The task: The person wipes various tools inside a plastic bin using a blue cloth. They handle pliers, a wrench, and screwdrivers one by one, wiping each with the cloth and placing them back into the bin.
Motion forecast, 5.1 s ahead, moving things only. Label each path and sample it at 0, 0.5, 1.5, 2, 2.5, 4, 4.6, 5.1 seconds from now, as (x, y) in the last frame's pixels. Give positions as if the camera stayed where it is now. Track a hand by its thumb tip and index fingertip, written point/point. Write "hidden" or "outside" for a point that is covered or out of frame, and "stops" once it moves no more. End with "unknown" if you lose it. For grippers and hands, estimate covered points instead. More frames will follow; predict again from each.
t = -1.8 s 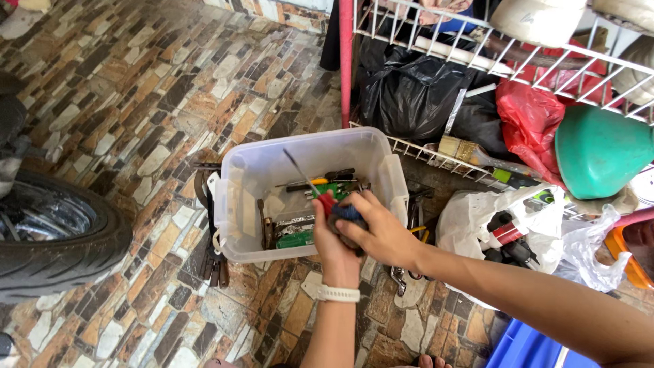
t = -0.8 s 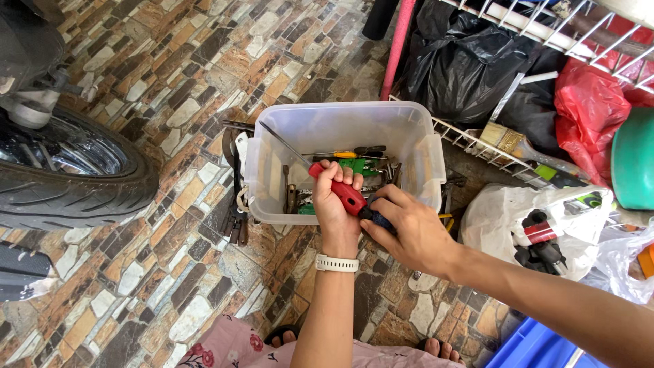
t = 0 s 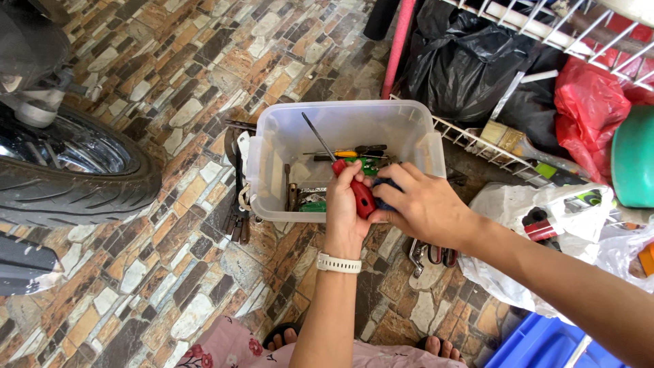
red-handled screwdriver: (339, 167) (347, 159) (349, 160) (403, 172) (458, 119) (422, 159) (380, 181) (384, 184)
blue and grey cloth: (385, 192) (388, 196) (413, 189) (413, 155) (488, 104) (437, 148) (478, 112) (413, 160)
left hand: (356, 162)/(352, 169) (362, 162)/(359, 160) (355, 154)/(364, 158) (404, 174)/(412, 182) (394, 169)/(404, 164) (404, 187)/(409, 161) (369, 187)/(373, 201) (379, 192)/(389, 201)
right hand: (373, 224)/(379, 197) (375, 231)/(382, 200) (397, 213)/(398, 191) (399, 161)/(397, 158) (481, 90)/(482, 84) (433, 133)/(429, 137) (481, 96)/(472, 88) (400, 150)/(402, 153)

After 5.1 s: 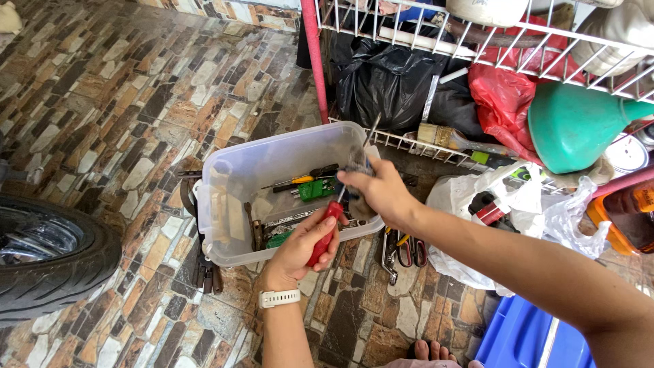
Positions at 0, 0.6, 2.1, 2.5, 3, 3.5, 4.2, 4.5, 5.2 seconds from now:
red-handled screwdriver: (335, 210) (327, 201) (320, 185) (324, 181) (321, 186) (329, 187) stops
blue and grey cloth: (357, 182) (358, 179) (363, 191) (356, 197) (359, 191) (355, 205) (351, 213) (351, 202) (349, 200)
left hand: (331, 219)/(344, 224) (327, 212)/(335, 201) (310, 185)/(330, 171) (315, 188)/(331, 174) (318, 190)/(328, 178) (322, 190)/(335, 179) stops
right hand: (342, 175)/(346, 176) (342, 175)/(341, 172) (356, 166)/(357, 161) (345, 201)/(337, 193) (352, 196)/(348, 181) (349, 221)/(341, 214) (351, 231)/(340, 224) (348, 224)/(339, 215) (349, 225)/(338, 216)

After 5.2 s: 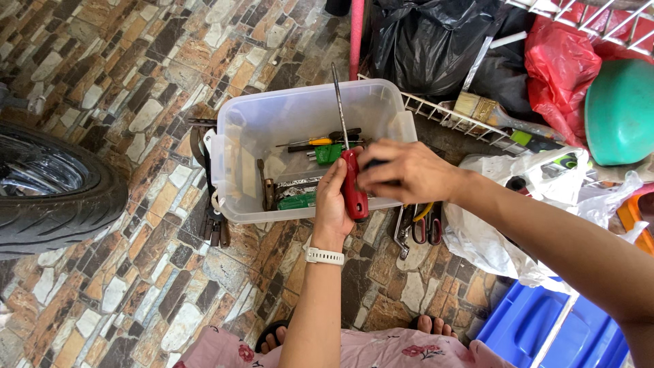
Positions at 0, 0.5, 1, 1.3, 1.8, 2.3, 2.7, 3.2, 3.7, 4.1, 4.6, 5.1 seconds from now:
red-handled screwdriver: (349, 155) (350, 157) (365, 164) (373, 171) (373, 170) (378, 189) (373, 195) (374, 193) (454, 183) (420, 206) (384, 210) (384, 210)
blue and grey cloth: (375, 170) (377, 161) (390, 147) (392, 153) (392, 154) (406, 133) (420, 122) (438, 152) (468, 139) (429, 171) (439, 147) (376, 149)
left hand: (340, 160)/(357, 151) (340, 162)/(355, 151) (362, 169)/(371, 164) (365, 174)/(378, 175) (363, 164)/(374, 171) (372, 187)/(377, 186) (367, 188)/(374, 192) (368, 191)/(375, 196) (375, 163)/(381, 154) (353, 155)/(353, 153) (342, 155)/(345, 153) (285, 122)/(286, 119)
right hand: (372, 196)/(362, 186) (365, 168)/(357, 156) (376, 137)/(374, 134) (378, 136)/(377, 141) (379, 141)/(379, 145) (389, 116)/(392, 112) (397, 105)/(398, 99) (413, 157)/(405, 151) (446, 118)/(446, 132) (414, 155)/(424, 157) (426, 127)/(428, 128) (371, 150)/(373, 138)

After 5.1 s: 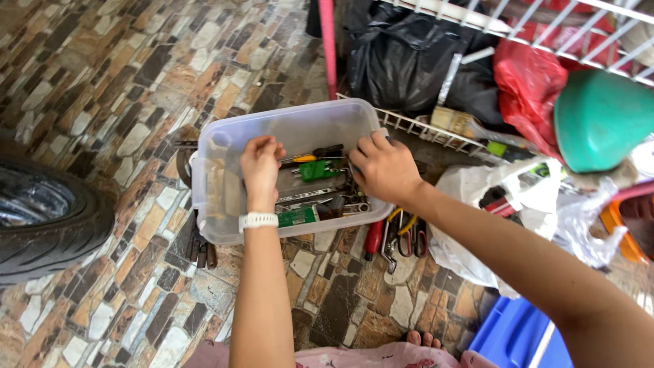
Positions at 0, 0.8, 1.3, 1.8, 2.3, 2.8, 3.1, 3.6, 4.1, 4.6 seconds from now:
blue and grey cloth: (360, 169) (350, 172) (349, 173) (353, 171) (399, 153) (361, 177) (405, 125) (362, 173) (360, 175) (350, 191)
black-handled screwdriver: (317, 152) (317, 152) (317, 152) (314, 161) (303, 174) (359, 170) (360, 201) (342, 167) (319, 168) (312, 164)
left hand: (272, 143)/(273, 140) (320, 178)/(326, 150) (318, 180)/(322, 157) (318, 165)/(308, 165) (302, 194)/(310, 183) (355, 200)/(361, 198) (357, 211)/(360, 224) (346, 185)/(357, 168) (316, 169)/(334, 161) (306, 169)/(325, 162)
right hand: (354, 170)/(356, 158) (345, 170)/(346, 163) (344, 172)/(345, 165) (349, 174)/(348, 164) (398, 120)/(387, 135) (342, 179)/(344, 167) (386, 123)/(391, 121) (344, 182)/(349, 165) (346, 179)/(362, 152) (346, 200)/(346, 184)

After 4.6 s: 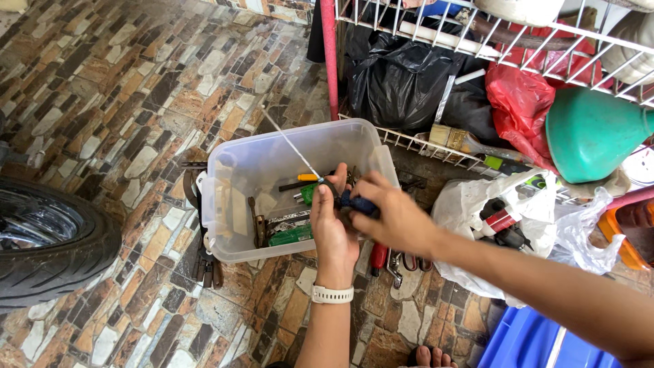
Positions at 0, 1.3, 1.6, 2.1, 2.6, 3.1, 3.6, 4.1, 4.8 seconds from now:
blue and grey cloth: (361, 205) (363, 203) (360, 215) (355, 189) (372, 195) (380, 187) (445, 120) (403, 184) (423, 141)
black-handled screwdriver: (323, 181) (331, 177) (330, 182) (328, 180) (312, 178) (374, 190) (372, 225) (371, 210) (354, 200)
left hand: (318, 185)/(335, 178) (339, 182)/(349, 177) (329, 187)/(343, 186) (326, 186)/(339, 180) (302, 179)/(321, 183) (372, 208)/(385, 197) (376, 234)/(381, 247) (362, 205)/(383, 215) (346, 200)/(364, 201)
right hand: (357, 215)/(357, 199) (350, 215)/(350, 199) (357, 233)/(358, 213) (348, 184)/(359, 169) (369, 206)/(365, 193) (370, 189)/(371, 183) (441, 101)/(433, 99) (391, 176)/(386, 170) (423, 107)/(428, 108)

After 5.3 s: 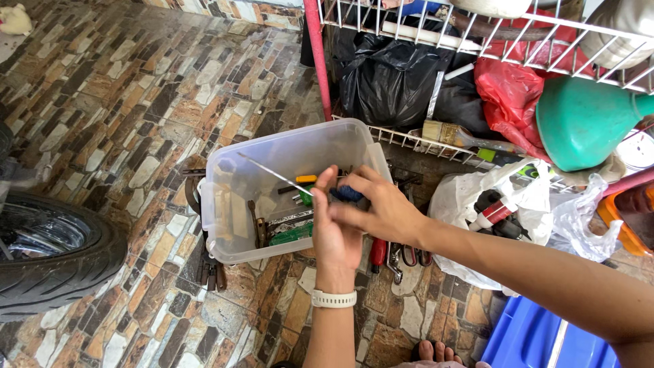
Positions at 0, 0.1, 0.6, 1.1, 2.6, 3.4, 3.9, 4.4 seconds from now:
blue and grey cloth: (348, 194) (349, 205) (359, 199) (383, 157) (366, 177) (342, 187) (362, 190) (342, 205)
black-handled screwdriver: (315, 196) (309, 196) (329, 185) (373, 145) (313, 189) (316, 183) (298, 193) (308, 189)
left hand: (311, 190)/(332, 168) (301, 192)/(319, 169) (327, 179)/(346, 155) (282, 188)/(327, 155) (312, 184)/(323, 182) (315, 184)/(326, 169) (290, 182)/(302, 178) (307, 185)/(317, 174)
right hand: (337, 214)/(339, 192) (342, 227)/(341, 199) (350, 224)/(348, 184) (371, 172)/(369, 155) (359, 181)/(365, 168) (345, 195)/(341, 176) (371, 204)/(358, 184) (347, 197)/(338, 185)

